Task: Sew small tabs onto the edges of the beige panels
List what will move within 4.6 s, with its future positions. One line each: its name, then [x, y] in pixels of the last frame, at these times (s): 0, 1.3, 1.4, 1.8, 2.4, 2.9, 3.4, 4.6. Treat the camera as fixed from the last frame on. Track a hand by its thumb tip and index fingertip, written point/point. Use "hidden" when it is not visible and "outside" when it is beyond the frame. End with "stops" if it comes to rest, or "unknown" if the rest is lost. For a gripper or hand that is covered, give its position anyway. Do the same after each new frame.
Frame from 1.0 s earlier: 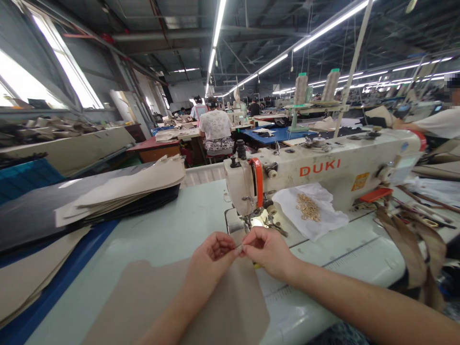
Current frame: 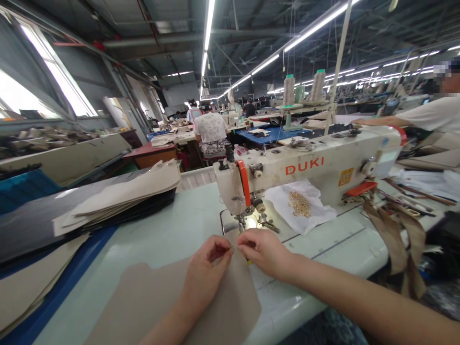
beige fabric panel: [172, 307] [172, 307] [172, 307] [172, 307] [177, 322] stops
left hand: [231, 250]/[230, 253] [238, 250]/[242, 258] [237, 250]/[241, 258] [238, 249]/[243, 255] [239, 249]/[242, 256] [239, 250]/[242, 256] [241, 248]/[243, 254] [240, 249]/[244, 252]
right hand: [241, 248]/[238, 254] [242, 247]/[246, 250] [243, 246]/[247, 250] [250, 250]/[250, 254] [251, 259]/[254, 258] [249, 272]/[249, 272] [249, 275]/[251, 276] [248, 264]/[250, 264]

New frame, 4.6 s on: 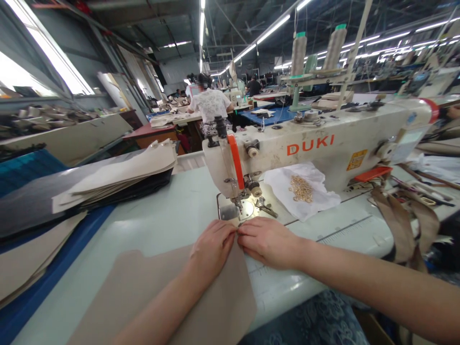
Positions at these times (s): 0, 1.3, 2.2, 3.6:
beige fabric panel: [171, 295] [188, 255] [187, 264] [183, 262]
small beige tab with gold ring: [236, 229] [240, 210] stops
left hand: [234, 232]/[238, 235] [238, 213]/[243, 213] stops
right hand: [241, 248]/[243, 248] [246, 223]/[245, 223] [247, 229]/[247, 229] [247, 226]/[246, 229]

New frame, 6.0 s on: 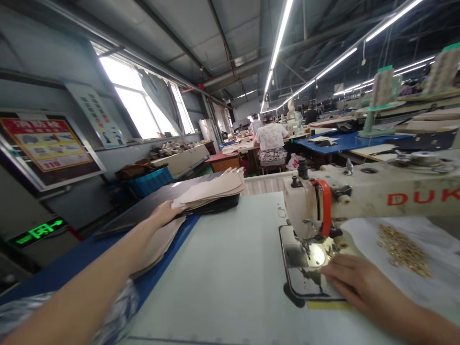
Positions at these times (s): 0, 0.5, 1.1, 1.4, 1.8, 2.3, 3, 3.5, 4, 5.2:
beige fabric panel: [151, 246] [113, 268] outside outside outside [253, 303] stops
small beige tab: hidden hidden hidden hidden hidden hidden hidden [169, 317] [321, 310] [299, 266]
right hand: [330, 276]/[319, 277] [330, 275]/[320, 278] [328, 284]/[317, 282] [301, 329]/[287, 321] [288, 329]/[275, 307] [290, 332]/[278, 306] [289, 332]/[279, 309] [285, 323]/[273, 316] [331, 313]/[326, 307] unknown

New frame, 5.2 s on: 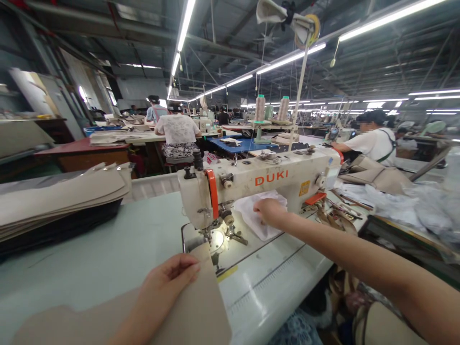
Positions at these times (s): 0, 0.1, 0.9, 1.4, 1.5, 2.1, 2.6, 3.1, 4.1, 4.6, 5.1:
small beige tab: [197, 265] [200, 265] [201, 266] [197, 266] [195, 264] [195, 268] [195, 276] [199, 268] [201, 267] [203, 267] [209, 263]
small gold ring: hidden [254, 209] [209, 262] [199, 266] [196, 265] [200, 265] [195, 274] [198, 270] [200, 267] [201, 267] [203, 265]
left hand: [201, 266]/[199, 270] [201, 267]/[199, 272] [201, 270]/[204, 273] [199, 268]/[192, 266] [198, 267]/[189, 265] [200, 264]/[199, 264] [194, 277]/[191, 276] [200, 270]/[192, 273] [199, 270]/[201, 269] [200, 270]/[201, 269] [202, 274]/[203, 254]

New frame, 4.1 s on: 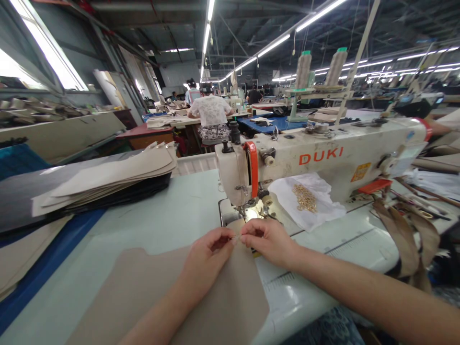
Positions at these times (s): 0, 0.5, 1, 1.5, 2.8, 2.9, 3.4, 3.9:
beige fabric panel: [172, 297] [172, 297] [172, 297] [172, 297] [176, 312] [177, 311] [174, 311] [175, 307]
small beige tab: [237, 239] [239, 238] [243, 236] [242, 240] [247, 237] [248, 237] [247, 241] [247, 245]
left hand: [235, 241]/[236, 240] [236, 241]/[237, 240] [238, 245]/[238, 227] [236, 259]/[237, 233] [243, 242]/[247, 248] stops
right hand: [242, 240]/[241, 241] [246, 239]/[242, 242] [253, 239]/[249, 243] [251, 244]/[250, 247] [255, 243]/[254, 247] [253, 243]/[255, 247] [256, 262]/[256, 261] [256, 273]/[254, 270]

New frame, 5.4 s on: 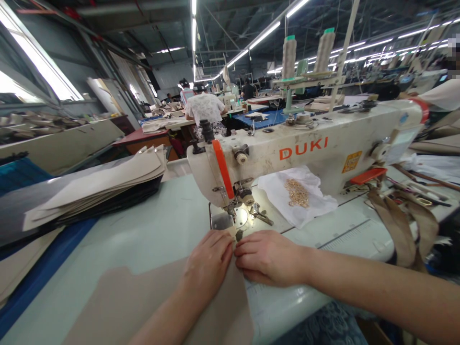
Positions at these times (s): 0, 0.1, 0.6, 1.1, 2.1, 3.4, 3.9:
beige fabric panel: [165, 307] [165, 307] [163, 313] [156, 318] [168, 286] [170, 284] [172, 281]
small beige tab: [234, 243] [234, 244] [234, 241] [233, 241] [233, 224] stops
left hand: [230, 243]/[235, 247] [230, 243]/[235, 246] [229, 243]/[235, 246] [227, 249]/[237, 246] [231, 230]/[237, 228] [230, 226]/[237, 223] [230, 227]/[236, 224]
right hand: [241, 276]/[242, 273] [241, 276]/[241, 273] [239, 264]/[242, 261] [238, 258]/[242, 259] [239, 240]/[241, 240] [240, 238]/[241, 238] [240, 240]/[242, 243]

